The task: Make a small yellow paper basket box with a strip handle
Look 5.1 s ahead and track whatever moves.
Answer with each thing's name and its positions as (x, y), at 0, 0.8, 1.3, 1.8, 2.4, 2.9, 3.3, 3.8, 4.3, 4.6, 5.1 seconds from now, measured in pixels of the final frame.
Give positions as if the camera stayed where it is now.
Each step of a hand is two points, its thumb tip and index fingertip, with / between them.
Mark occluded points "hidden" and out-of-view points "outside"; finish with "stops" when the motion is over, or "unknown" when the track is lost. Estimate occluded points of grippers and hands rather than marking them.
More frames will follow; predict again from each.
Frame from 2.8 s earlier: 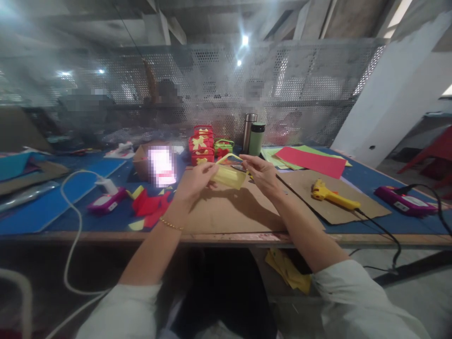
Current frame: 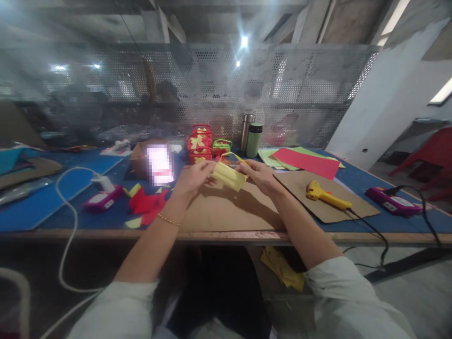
yellow paper basket with strip handle: (228, 176) (218, 167) (226, 170) (226, 168) (217, 167) (206, 163) (206, 163) (208, 161) (207, 164) stops
red paper bow cutout: (152, 207) (152, 207) (152, 207) (152, 207) (152, 207) (152, 207) (152, 207) (152, 207) (152, 207) (152, 207) (163, 209)
right hand: (237, 164)/(235, 168) (243, 155)/(240, 165) (232, 171)/(232, 170) (232, 178)/(231, 171) (239, 173)/(238, 169) (236, 176)/(235, 177) (236, 179)/(234, 177) (233, 183)/(238, 188) (233, 193)/(233, 197) (252, 203)/(244, 204) (275, 219)/(265, 220)

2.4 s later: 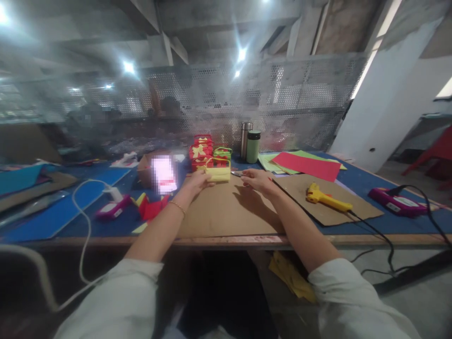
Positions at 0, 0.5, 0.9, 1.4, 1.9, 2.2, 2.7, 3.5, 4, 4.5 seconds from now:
yellow paper basket with strip handle: (218, 174) (208, 170) stops
red paper bow cutout: (154, 209) (154, 209) (154, 209) (154, 209) (154, 209) (154, 209) (167, 216) (230, 213) stops
yellow hot glue gun: (326, 200) (326, 200) (326, 200) (326, 200) (326, 200) (326, 200) (326, 200) (326, 200) (325, 196) (308, 186)
left hand: (214, 178)/(212, 172) (206, 172)/(204, 167) (204, 176)/(204, 170) (218, 173)/(216, 167) unknown
right hand: (239, 179)/(239, 176) (237, 183)/(236, 183) (237, 185)/(235, 183) (234, 189)/(239, 193) (233, 199)/(234, 202) (251, 207)/(244, 209) (276, 223)/(266, 224) (278, 219)/(265, 216) (326, 201)/(324, 202) (307, 195)/(305, 200)

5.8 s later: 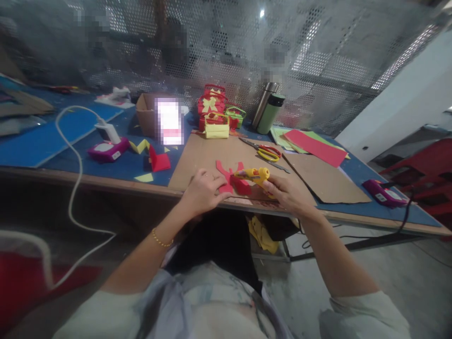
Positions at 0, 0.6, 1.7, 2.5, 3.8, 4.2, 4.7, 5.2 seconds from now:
left hand: (230, 194)/(226, 187) (230, 194)/(225, 186) (222, 165)/(222, 169) (224, 169)/(226, 172) (227, 172)/(227, 176) (226, 173)/(225, 176) (225, 171)/(226, 174) (219, 177)/(227, 177)

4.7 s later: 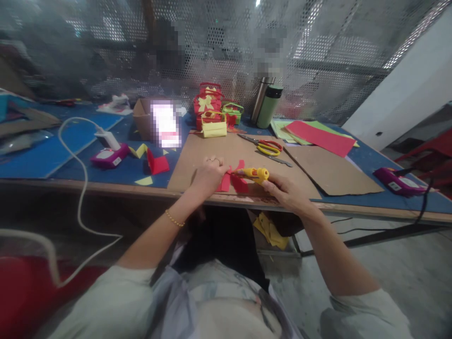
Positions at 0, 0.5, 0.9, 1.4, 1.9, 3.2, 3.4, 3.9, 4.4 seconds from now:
left hand: (224, 169)/(226, 173) (218, 176)/(227, 175) stops

